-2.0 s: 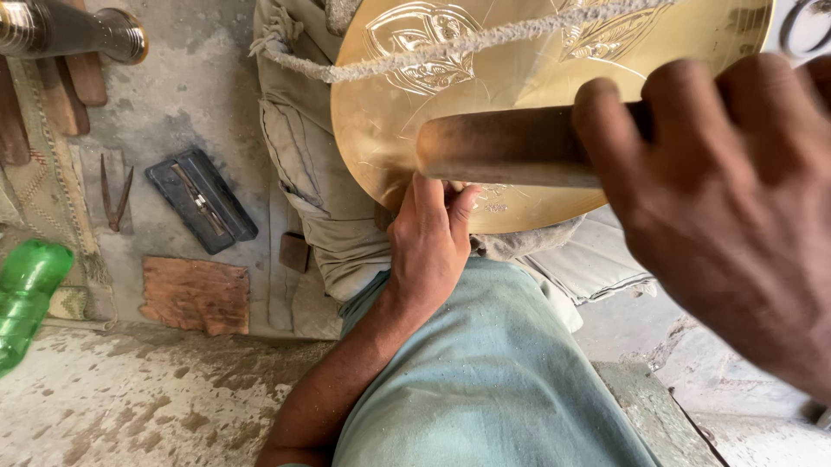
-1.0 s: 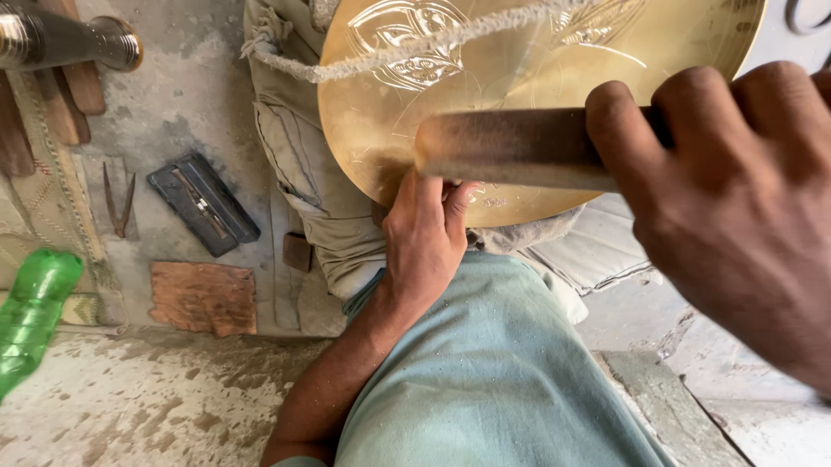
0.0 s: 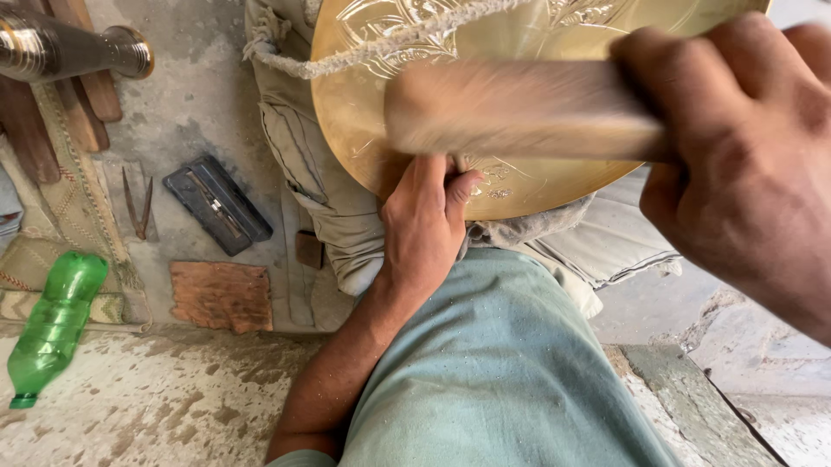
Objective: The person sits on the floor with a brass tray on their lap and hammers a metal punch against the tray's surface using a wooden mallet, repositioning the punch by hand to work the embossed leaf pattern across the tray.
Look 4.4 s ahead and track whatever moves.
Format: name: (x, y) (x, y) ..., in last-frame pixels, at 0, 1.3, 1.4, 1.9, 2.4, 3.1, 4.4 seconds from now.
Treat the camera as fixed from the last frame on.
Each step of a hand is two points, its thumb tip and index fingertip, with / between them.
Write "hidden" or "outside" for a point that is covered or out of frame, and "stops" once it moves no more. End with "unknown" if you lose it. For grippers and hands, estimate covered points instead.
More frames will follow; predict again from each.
wooden mallet: (623, 110) (609, 97) (601, 109) (647, 124) (705, 105) (755, 51) (691, 92)
left hand: (480, 173)/(454, 159) (467, 175)/(440, 154) (466, 174)/(439, 156) (468, 174)/(442, 160) (479, 170)/(450, 138) stops
right hand: (686, 144)/(629, 57) (636, 131)/(597, 42) (631, 132)/(597, 46) (676, 147)/(649, 81) (732, 120)/(715, 41) (674, 111)/outside (685, 92)/(683, 36)

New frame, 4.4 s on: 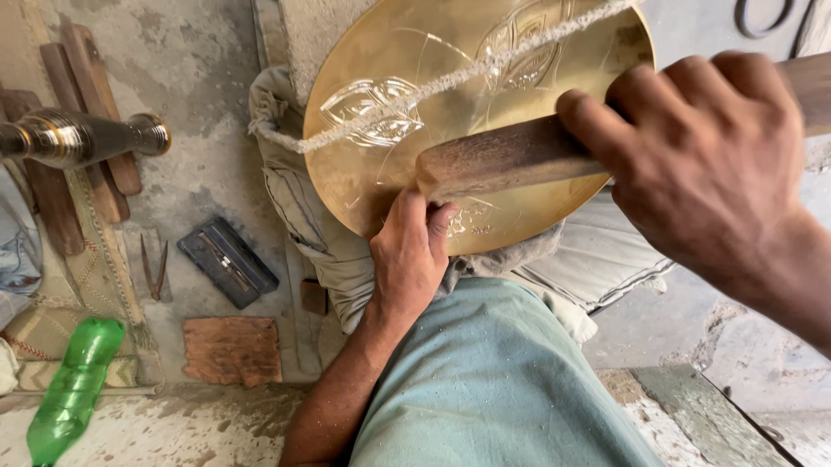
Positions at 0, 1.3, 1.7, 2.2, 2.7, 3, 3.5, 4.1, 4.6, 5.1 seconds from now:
wooden mallet: (610, 134) (659, 224) (657, 199) (670, 207) (668, 216) (625, 226) (611, 247) (654, 224) (625, 223) (603, 158)
metal punch: hidden (484, 197) (484, 197) (483, 195) (487, 195) (487, 196) (486, 198) (500, 186) (397, 201) (408, 202)
left hand: (454, 208)/(430, 184) (488, 224)/(490, 179) (483, 224)/(484, 183) (481, 221)/(479, 187) (482, 222)/(483, 188) (481, 222)/(486, 186) (483, 222)/(487, 187) (489, 213)/(497, 177) (431, 215)/(406, 203) (440, 212)/(406, 204)
right hand: (607, 133)/(593, 93) (644, 252)/(673, 204) (632, 226)/(658, 183) (629, 233)/(651, 187) (621, 239)/(647, 201) (615, 258)/(639, 206) (609, 256)/(621, 218) (615, 249)/(635, 214) (639, 245)/(639, 187) (621, 172)/(589, 113)

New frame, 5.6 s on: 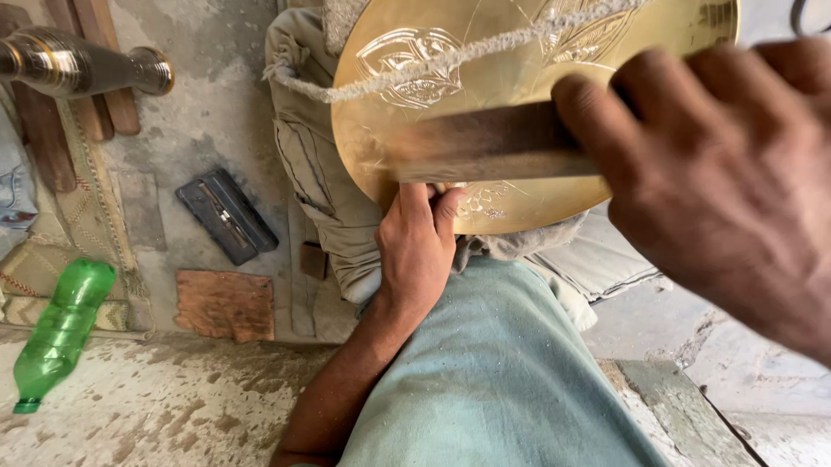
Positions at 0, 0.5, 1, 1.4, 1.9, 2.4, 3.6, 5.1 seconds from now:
wooden mallet: (604, 136) (601, 131) (592, 132) (596, 128) (628, 164) (719, 228) (717, 248) (785, 190)
metal punch: (438, 188) (438, 187) (436, 187) (434, 175) (442, 180) (400, 179) (466, 189) (556, 175)
left hand: (463, 190)/(433, 179) (464, 190)/(433, 180) (462, 189)/(431, 179) (462, 188)/(432, 178) (461, 190)/(436, 178) (431, 197)/(407, 168) (489, 209)/(468, 165) (540, 195)/(560, 156)
right hand: (599, 120)/(576, 68) (594, 111)/(574, 47) (594, 101)/(579, 78) (602, 123)/(603, 103) (635, 159)/(616, 121) (668, 238)/(692, 232) (664, 247)/(677, 245) (729, 216)/(747, 175)

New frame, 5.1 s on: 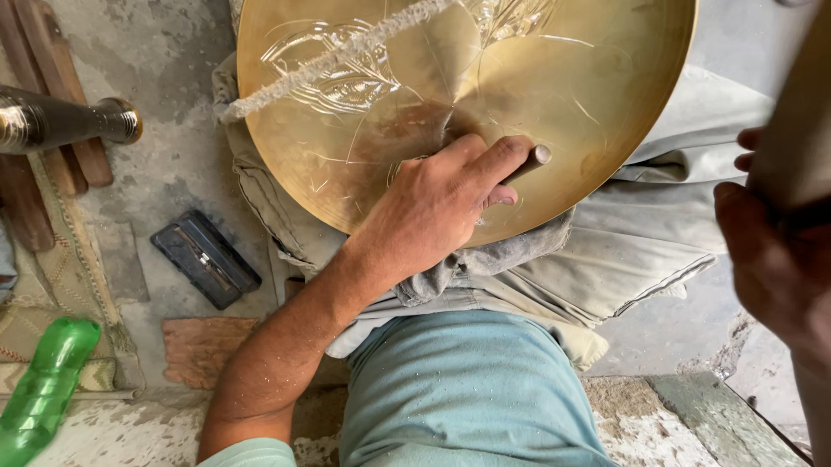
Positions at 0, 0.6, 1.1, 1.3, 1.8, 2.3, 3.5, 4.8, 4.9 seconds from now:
wooden mallet: (799, 149) (692, 160) (687, 149) (690, 147) (728, 111) (793, 101) (673, 135) (667, 115) (678, 79)
metal punch: (525, 166) (518, 163) (506, 167) (510, 159) (498, 157) (493, 163) (484, 159) (468, 166) (466, 156)
left hand: (512, 192)/(525, 144) (512, 191)/(515, 148) (509, 192)/(512, 148) (508, 188)/(513, 142) (503, 191)/(500, 139) (499, 191)/(492, 143) (494, 187)/(480, 146) (485, 183)/(465, 155) (484, 181)/(465, 151)
right hand: (737, 190)/(749, 138) (743, 190)/(734, 127) (751, 169)/(723, 115) (737, 173)/(720, 110) (732, 153)/(748, 74) (721, 166)/(757, 93) (732, 151)/(710, 85) (734, 141)/(720, 46) (721, 147)/(716, 56)

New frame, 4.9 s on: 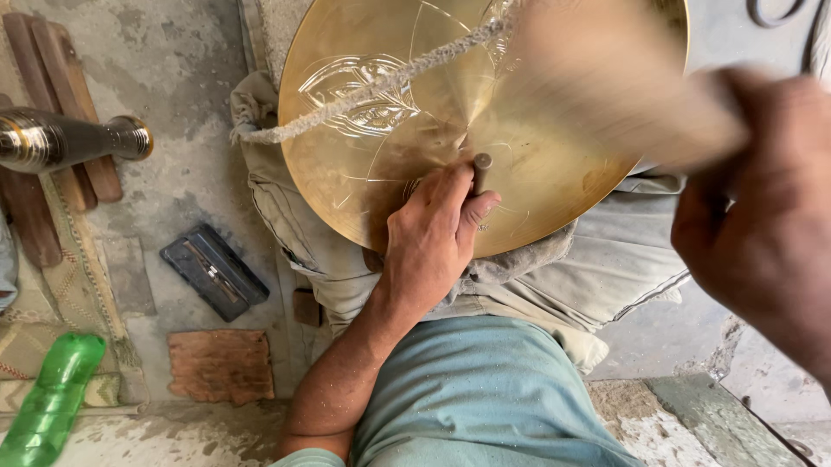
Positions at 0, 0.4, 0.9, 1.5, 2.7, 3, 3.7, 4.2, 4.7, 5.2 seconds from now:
wooden mallet: (675, 110) (653, 107) (688, 87) (623, 109) (620, 110) (634, 76) (615, 121) (618, 130) (620, 74) (609, 76)
metal punch: (479, 175) (438, 187) (462, 184) (459, 182) (455, 192) (453, 182) (456, 197) (455, 200) (447, 191) (447, 189)
left hand: (497, 198)/(477, 171) (468, 202)/(446, 182) (483, 199)/(461, 171) (481, 199)/(456, 184) (478, 201)/(453, 191) stops
right hand: (715, 170)/(709, 92) (653, 161)/(707, 106) (673, 129)/(681, 42) (706, 124)/(637, 70) (690, 121)/(629, 68) (692, 125)/(636, 67) (686, 118)/(623, 63) (701, 130)/(629, 68) (645, 130)/(605, 41) (692, 134)/(612, 67)

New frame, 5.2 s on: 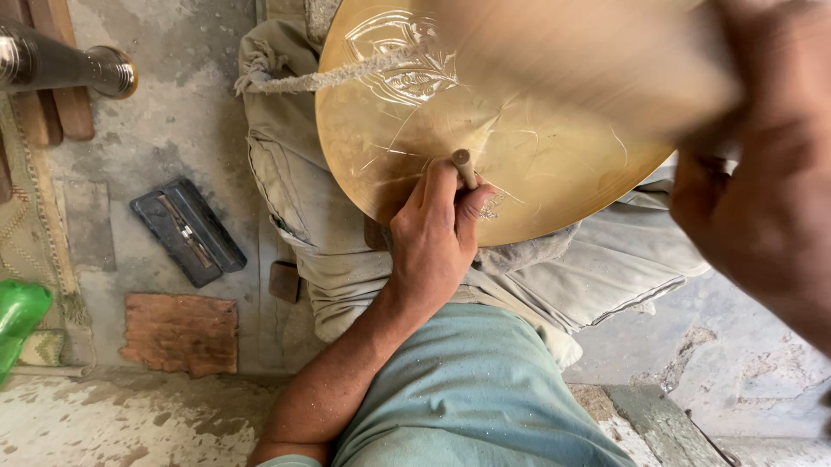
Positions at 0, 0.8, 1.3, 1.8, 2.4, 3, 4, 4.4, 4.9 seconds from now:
wooden mallet: (662, 71) (626, 107) (625, 126) (612, 82) (614, 136) (584, 143) (727, 230) (736, 230) (731, 219)
metal punch: (466, 170) (459, 175) (464, 189) (451, 184) hidden hidden (450, 87) (340, 215) (262, 163)
left hand: (494, 188)/(469, 176) (486, 190)/(464, 184) (486, 192)/(461, 179) (484, 195)/(459, 185) (478, 196)/(449, 178) (478, 197)/(456, 186) (505, 132)/(460, 114) (360, 217)/(355, 207) (319, 176)/(291, 155)
right hand: (729, 141)/(672, 61) (704, 135)/(641, 45) (693, 133)/(639, 70) (682, 132)/(623, 59) (684, 144)/(630, 88) (658, 140)/(588, 63) (673, 250)/(702, 233) (680, 247)/(704, 238) (677, 240)/(707, 220)

